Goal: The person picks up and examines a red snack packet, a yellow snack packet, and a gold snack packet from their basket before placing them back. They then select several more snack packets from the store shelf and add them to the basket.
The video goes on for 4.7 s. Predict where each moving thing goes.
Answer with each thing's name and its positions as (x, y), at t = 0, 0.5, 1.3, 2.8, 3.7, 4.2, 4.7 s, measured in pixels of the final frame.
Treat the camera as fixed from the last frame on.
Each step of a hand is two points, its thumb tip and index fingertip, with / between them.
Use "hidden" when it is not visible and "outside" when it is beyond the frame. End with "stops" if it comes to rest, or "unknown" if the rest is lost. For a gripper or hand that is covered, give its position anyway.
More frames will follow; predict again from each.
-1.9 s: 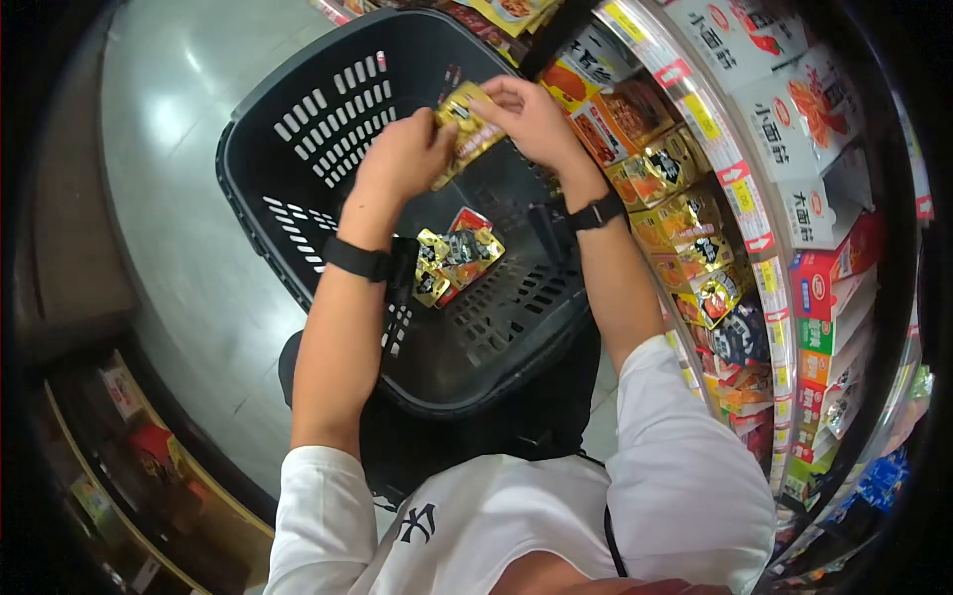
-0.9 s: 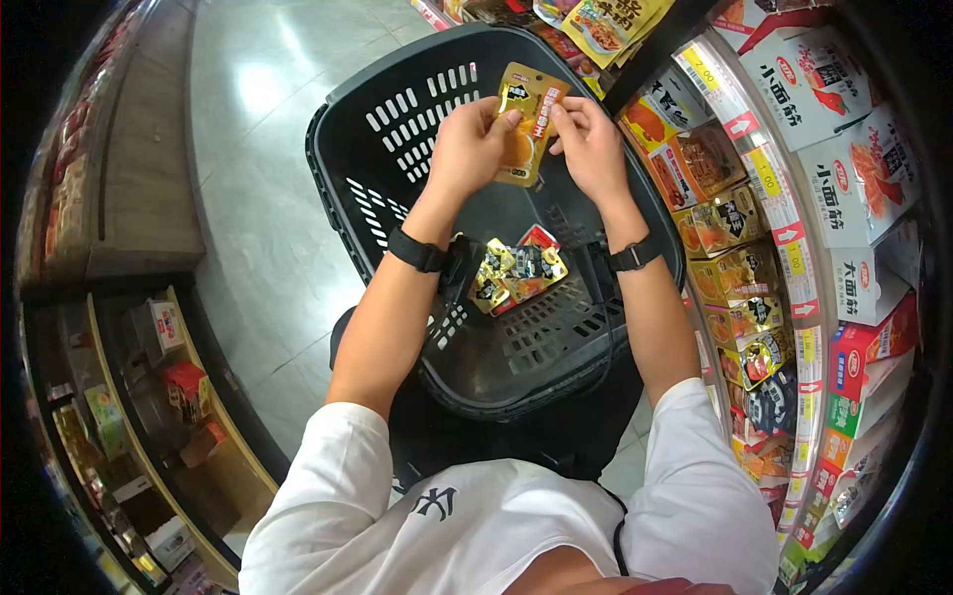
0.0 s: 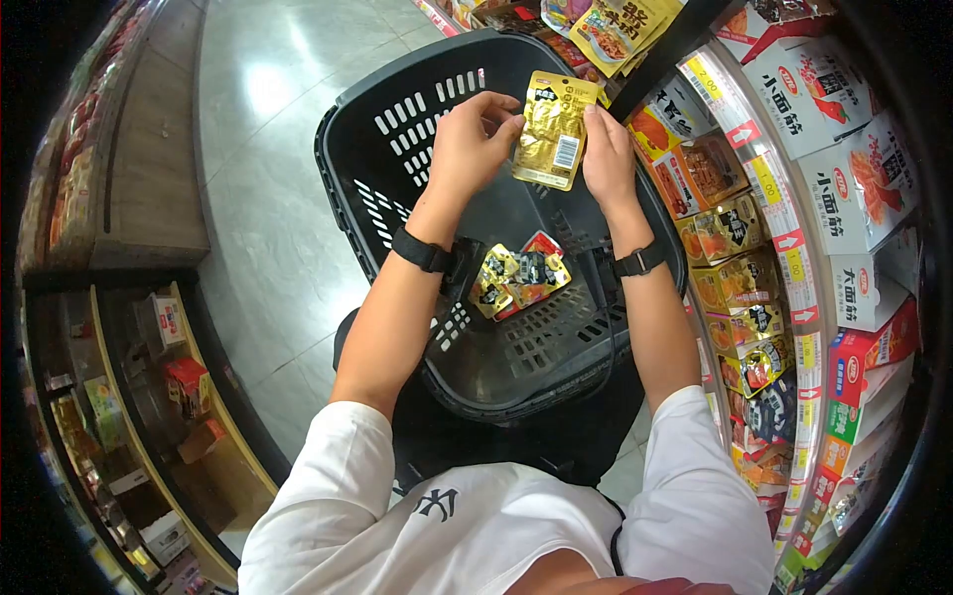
gold snack packet: (555, 131) (553, 135) (551, 126) (759, 286) (739, 291) stops
left hand: (522, 123)/(514, 106) (523, 125)/(517, 119) (538, 130)/(541, 119) (548, 144)/(552, 137) (523, 295)/(513, 275) (538, 306)/(537, 293) (529, 313)/(537, 292)
right hand: (591, 105)/(569, 119) (588, 106)/(566, 122) (573, 107)/(559, 103) (772, 297)/(780, 296) (643, 280)/(678, 233) stops

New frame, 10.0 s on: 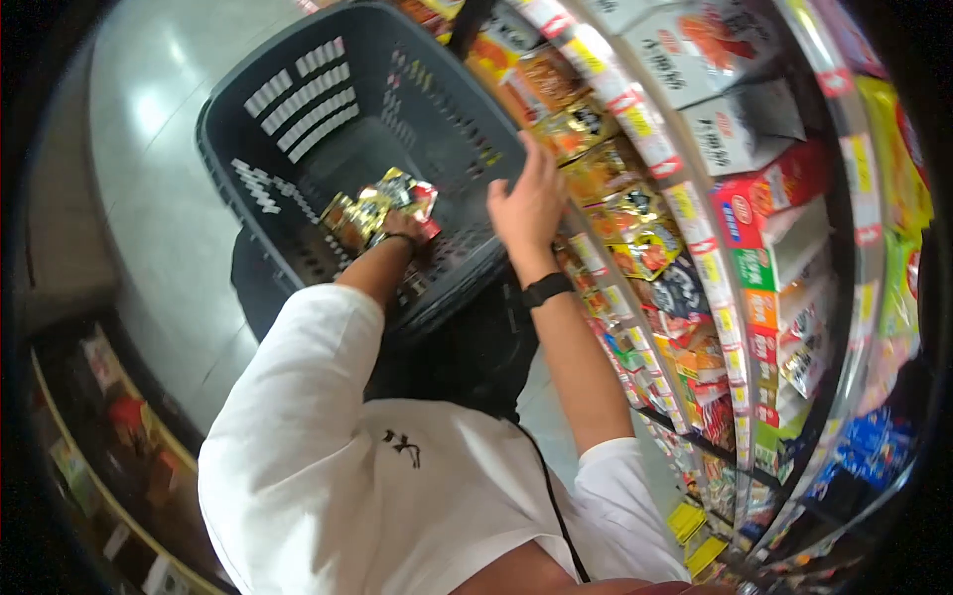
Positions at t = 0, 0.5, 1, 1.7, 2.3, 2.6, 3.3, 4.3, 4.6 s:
dark blue and black snack packet: (402, 193) (402, 193) (402, 193) (403, 178) (428, 101) (426, 92) (400, 58) (390, 64) (391, 60)
red snack packet: (427, 228) (425, 228) (407, 232) stops
left hand: (425, 232)/(410, 228) (424, 238)/(414, 213) (410, 232)/(399, 200) (412, 207)/(406, 196) (429, 101)/(424, 107) (429, 90)/(422, 91) (379, 59)/(373, 53) (374, 58)/(368, 61) (374, 54)/(365, 62)
right hand: (507, 178)/(530, 133) (507, 179)/(527, 135) (505, 177)/(525, 131) (506, 173)/(529, 130) (499, 170)/(524, 127) (498, 179)/(526, 134) (423, 62)/(431, 60) (400, 67)/(409, 75) (394, 70)/(393, 74)

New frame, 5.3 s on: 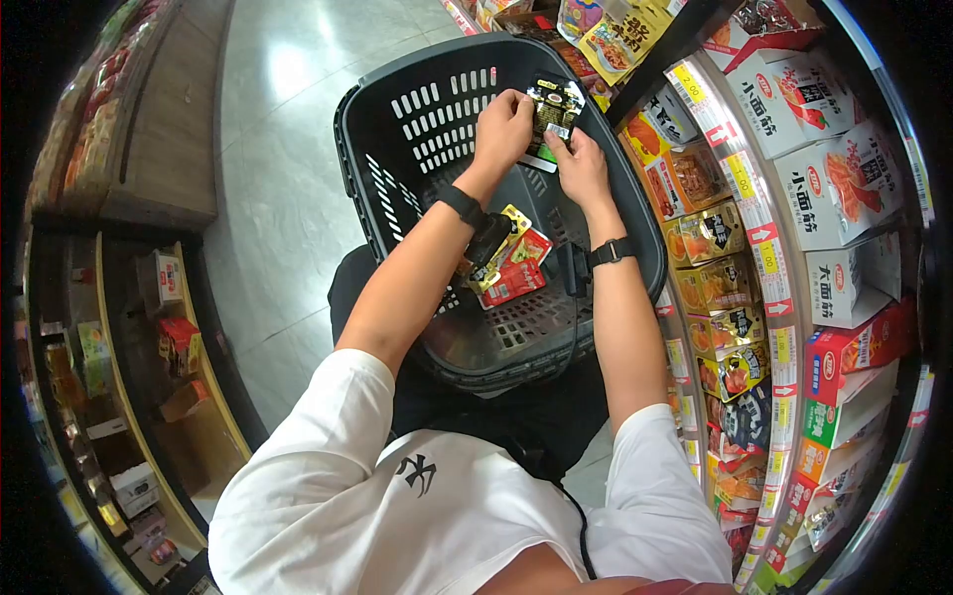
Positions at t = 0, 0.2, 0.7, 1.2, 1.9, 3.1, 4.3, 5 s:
dark blue and black snack packet: (552, 119) (553, 118) (555, 120) (543, 122) (540, 123) (542, 128) (577, 126) (739, 444)
left hand: (528, 97)/(527, 106) (529, 98)/(526, 105) (533, 96)/(526, 104) (535, 99)/(523, 102) (528, 95)/(519, 95) (520, 86)/(532, 101) (542, 100)/(540, 104) (590, 171)/(580, 181)
right hand: (545, 132)/(553, 139) (546, 132)/(553, 139) (545, 137)/(547, 139) (526, 151)/(527, 150) (526, 150)/(524, 145) (563, 120)/(548, 137) (597, 124)/(595, 118) (740, 461)/(738, 458)

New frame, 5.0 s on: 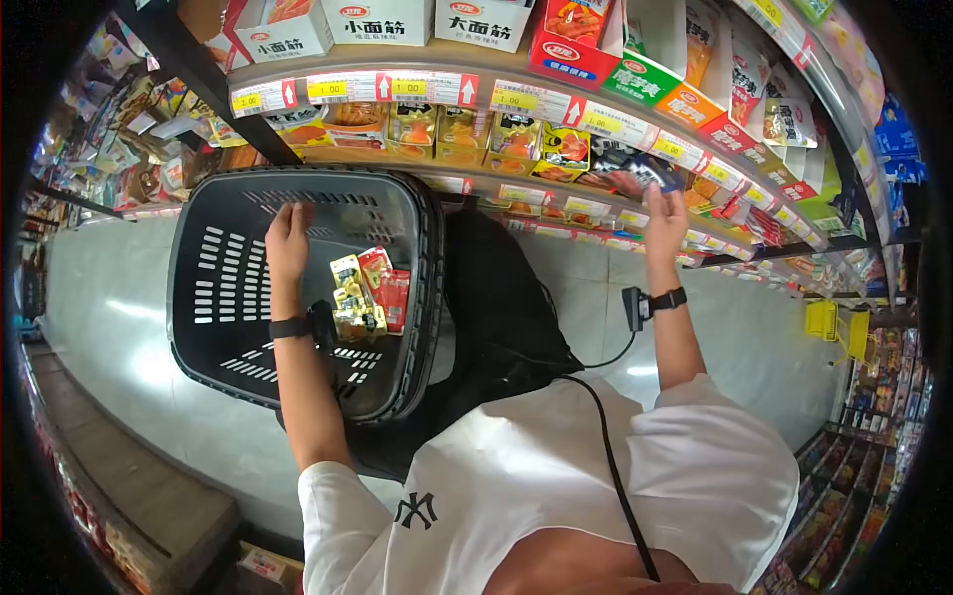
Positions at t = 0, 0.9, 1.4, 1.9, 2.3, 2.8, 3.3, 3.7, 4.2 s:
dark blue and black snack packet: (637, 176) (590, 202) (611, 179) (614, 159) stops
right hand: (656, 183)/(653, 182) (623, 204)/(613, 180) (616, 190)/(611, 176) (607, 174)/(626, 176) (613, 163)/(636, 161) (616, 165)/(631, 167) (619, 169)/(627, 177) (619, 172)/(625, 179) (611, 173)/(624, 182)

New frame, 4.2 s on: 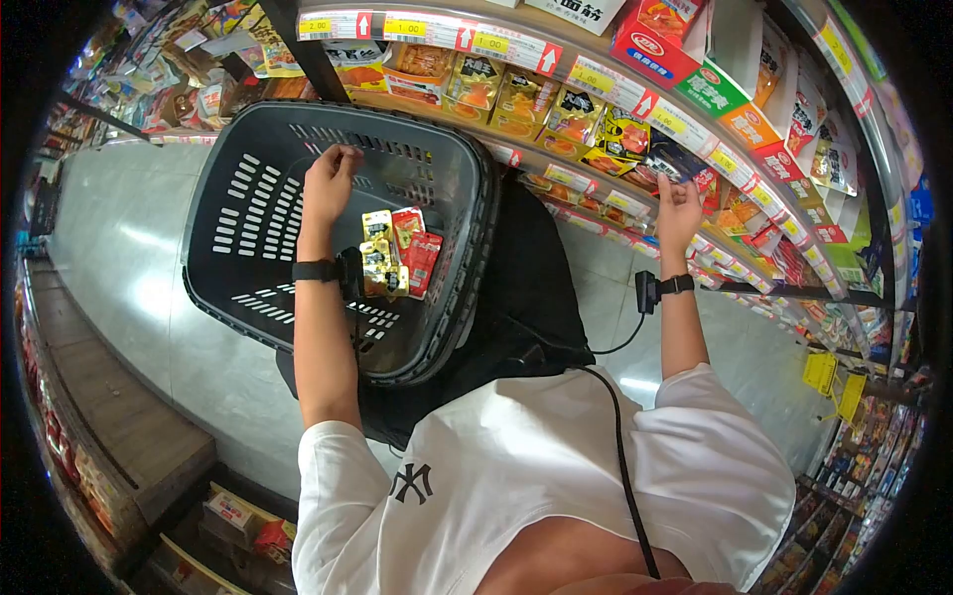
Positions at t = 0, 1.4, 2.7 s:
right hand: (660, 176)/(670, 187) (621, 175)/(653, 144) (650, 163)/(698, 161)

